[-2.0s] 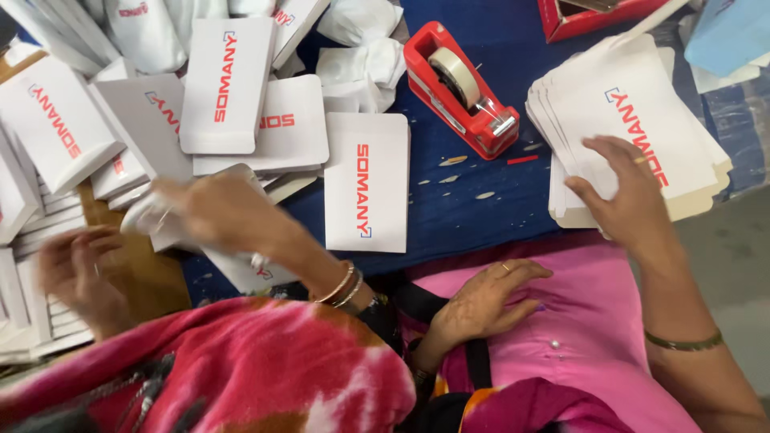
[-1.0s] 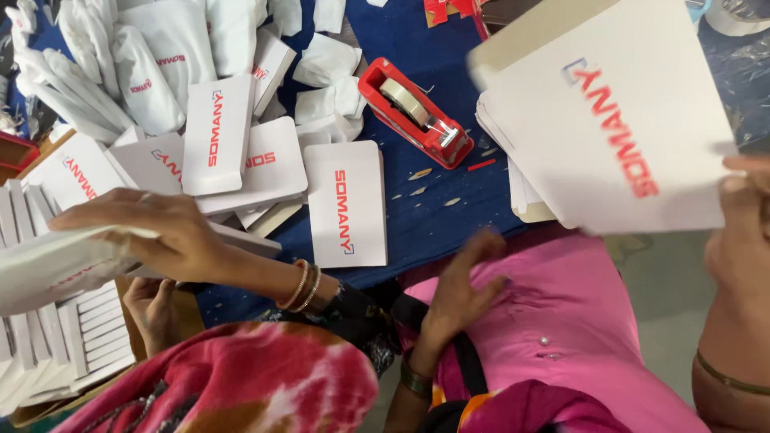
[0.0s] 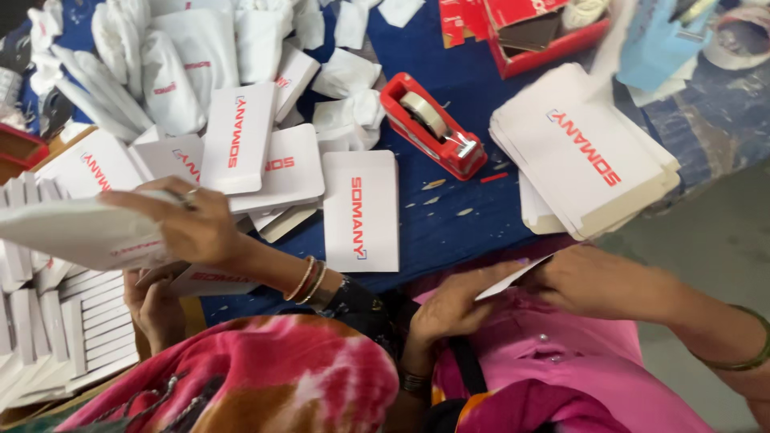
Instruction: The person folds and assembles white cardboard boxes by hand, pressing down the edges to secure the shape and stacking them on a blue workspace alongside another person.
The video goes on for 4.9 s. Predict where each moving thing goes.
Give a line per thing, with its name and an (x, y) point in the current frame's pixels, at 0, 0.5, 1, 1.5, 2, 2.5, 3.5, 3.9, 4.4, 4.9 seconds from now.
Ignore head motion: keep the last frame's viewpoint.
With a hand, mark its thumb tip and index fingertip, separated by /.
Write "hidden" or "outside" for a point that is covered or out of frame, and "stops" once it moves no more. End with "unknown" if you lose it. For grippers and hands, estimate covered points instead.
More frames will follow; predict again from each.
white SOMANY cardboard box: (517, 275) (523, 281) (512, 263) (494, 238) (485, 250) (497, 240) (491, 236) (486, 245) (481, 235) (479, 242)
left hand: (501, 308)/(518, 263) (502, 310)/(488, 232) (488, 276)/(487, 202) (463, 270)/(434, 232) (508, 300)/(453, 233) (485, 282)/(470, 249) (464, 288)/(411, 230) (460, 261)/(451, 244) (462, 272)/(446, 240) (465, 283)/(443, 244)
right hand: (533, 304)/(523, 288) (569, 300)/(553, 291) (513, 224)/(490, 190) (530, 245)/(498, 196) (514, 256)/(486, 207) (524, 248)/(504, 214) (525, 277)/(504, 227) (510, 273)/(491, 233) (490, 247)/(486, 210) (508, 300)/(492, 255)

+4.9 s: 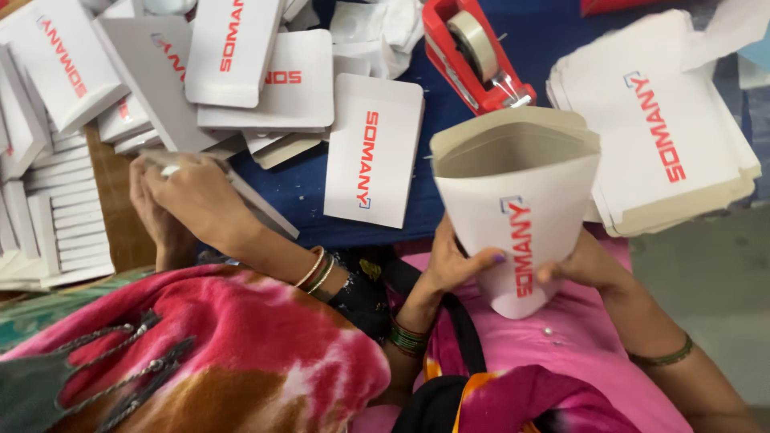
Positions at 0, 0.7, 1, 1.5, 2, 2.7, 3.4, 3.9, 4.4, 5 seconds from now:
white SOMANY cardboard box: (517, 210) (560, 183) (565, 187) (575, 178) (590, 180) (633, 286) (610, 278) (614, 215) (599, 217) (580, 220)
left hand: (496, 250)/(480, 206) (502, 252)/(478, 200) (501, 242)/(493, 210) (506, 238)/(485, 196) (515, 243)/(502, 208) (529, 285)/(525, 242) (525, 285)/(526, 253) (501, 252)/(498, 229) (513, 256)/(511, 216) (510, 238)/(502, 195)
right hand: (536, 275)/(524, 226) (548, 220)/(556, 205) (556, 228)/(563, 192) (567, 223)/(569, 186) (159, 154)/(147, 139) (145, 183)/(135, 162) (146, 188)/(138, 179) (170, 177)/(152, 171) (604, 248)/(663, 189) (595, 236)/(674, 189)

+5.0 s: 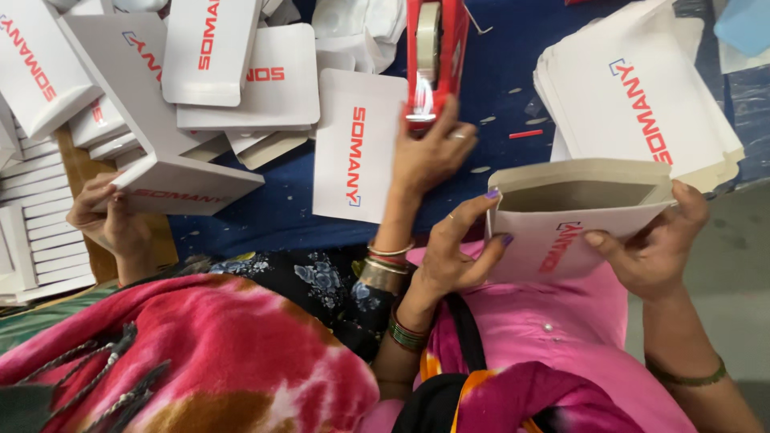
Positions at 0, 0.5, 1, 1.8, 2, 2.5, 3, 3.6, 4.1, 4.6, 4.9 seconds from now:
white SOMANY cardboard box: (571, 220) (577, 221) (581, 230) (599, 224) (580, 238) (586, 228) (586, 235) (555, 237) (556, 233) (560, 241) (572, 243)
left hand: (500, 239)/(491, 196) (522, 227)/(513, 188) (545, 239)/(540, 187) (602, 210)/(603, 161) (610, 170)/(598, 165) (553, 206)/(548, 182) (549, 243)/(537, 215) (512, 219)/(509, 205) (515, 213)/(501, 189) (526, 230)/(520, 213) (537, 221)/(544, 203)
right hand: (587, 234)/(668, 187) (593, 241)/(671, 202) (613, 253)/(663, 202) (612, 246)/(653, 214) (595, 255)/(623, 229) (613, 241)/(641, 215) (621, 241)/(650, 224) (596, 229)/(611, 214) (616, 210)/(614, 204) (637, 226)/(625, 214) (630, 229)/(633, 206)

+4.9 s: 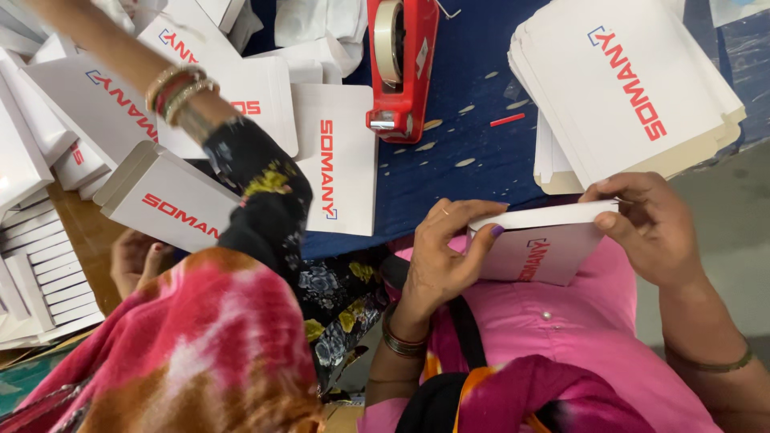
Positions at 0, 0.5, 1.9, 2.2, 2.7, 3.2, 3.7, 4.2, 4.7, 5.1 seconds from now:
white SOMANY cardboard box: (539, 241) (550, 248) (460, 300) (494, 261) (495, 258) (445, 293) (449, 256) (491, 239) (490, 249) (487, 249)
red tape dispenser: (401, 60) (401, 60) (403, 62) (421, 37) (423, 45) stops
left hand: (495, 226)/(500, 207) (507, 248)/(520, 226) (314, 305)/(302, 305) (80, 262)/(72, 251) (159, 235)/(158, 227) (442, 317)/(427, 324) (444, 273)/(422, 287) (481, 283)/(470, 285) (490, 290)/(469, 315) (487, 280)/(486, 295)
right hand: (602, 215)/(603, 190) (622, 224)/(608, 213) (414, 137)/(417, 101) (491, 72)/(477, 55) (452, 54)/(459, 65) (495, 109)/(490, 116) (577, 258)/(576, 265) (530, 258)/(527, 242) (521, 261)/(564, 164) (511, 263)/(570, 161)

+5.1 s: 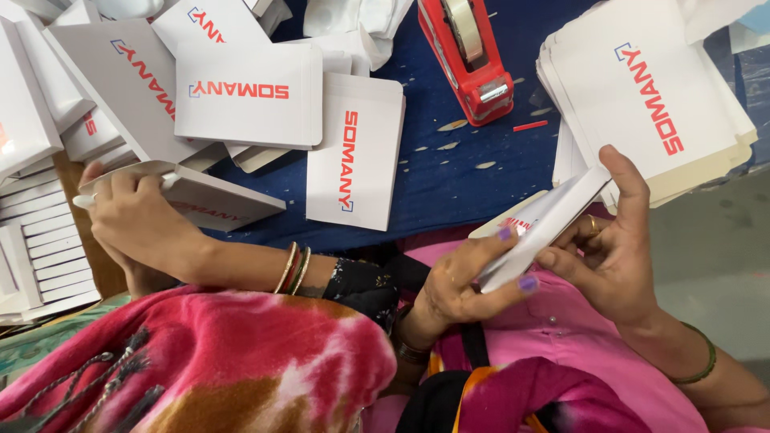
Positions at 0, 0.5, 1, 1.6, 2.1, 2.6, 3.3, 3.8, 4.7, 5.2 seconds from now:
white SOMANY cardboard box: (539, 226) (522, 240) (278, 37) outside stops
white SOMANY cardboard box: (650, 101) (650, 101) (650, 101) (640, 120) (564, 180) (603, 213) (635, 276) (636, 291) (601, 199) (593, 202)
left hand: (519, 269)/(527, 276) (503, 268)/(499, 218) (470, 243)/(431, 204) (518, 246)/(515, 219) (515, 239)/(495, 185) (531, 262)/(555, 228) (544, 336)/(620, 247) (551, 327)/(648, 253) (547, 234)/(516, 165) (579, 274)/(547, 175)
right hand: (545, 252)/(609, 157) (545, 226)/(558, 187) (399, 25)/outside (588, 211)/(613, 161) (667, 235)/(662, 217) (595, 241)/(627, 208) (621, 314)/(588, 288) (652, 330)/(633, 312) (651, 204)/(584, 154) (623, 225)/(576, 154)

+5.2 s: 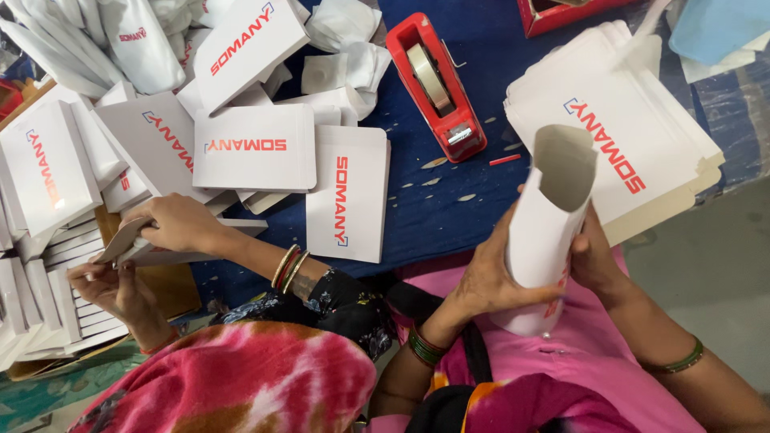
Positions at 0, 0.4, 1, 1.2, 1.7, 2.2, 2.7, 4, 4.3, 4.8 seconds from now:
white SOMANY cardboard box: (544, 231) (544, 222) (541, 224) (540, 223) (533, 225) (525, 232) (507, 236) (536, 243) (537, 249) (554, 253)
left hand: (556, 296)/(517, 200) (528, 266)/(499, 213) (532, 277)/(508, 214) (518, 259)/(503, 222) (515, 275)/(446, 195) (495, 243)/(491, 227) (479, 230)/(478, 220) (484, 250)/(487, 225) (485, 239)/(470, 216) (503, 244)/(495, 213)
right hand: (587, 248)/(549, 176) (563, 238)/(556, 190) (561, 262)/(548, 198) (548, 258)/(552, 202) (533, 256)/(539, 222) (515, 269)/(524, 222) (526, 275)/(525, 243) (562, 242)/(633, 190) (568, 248)/(610, 200) (591, 254)/(630, 213)

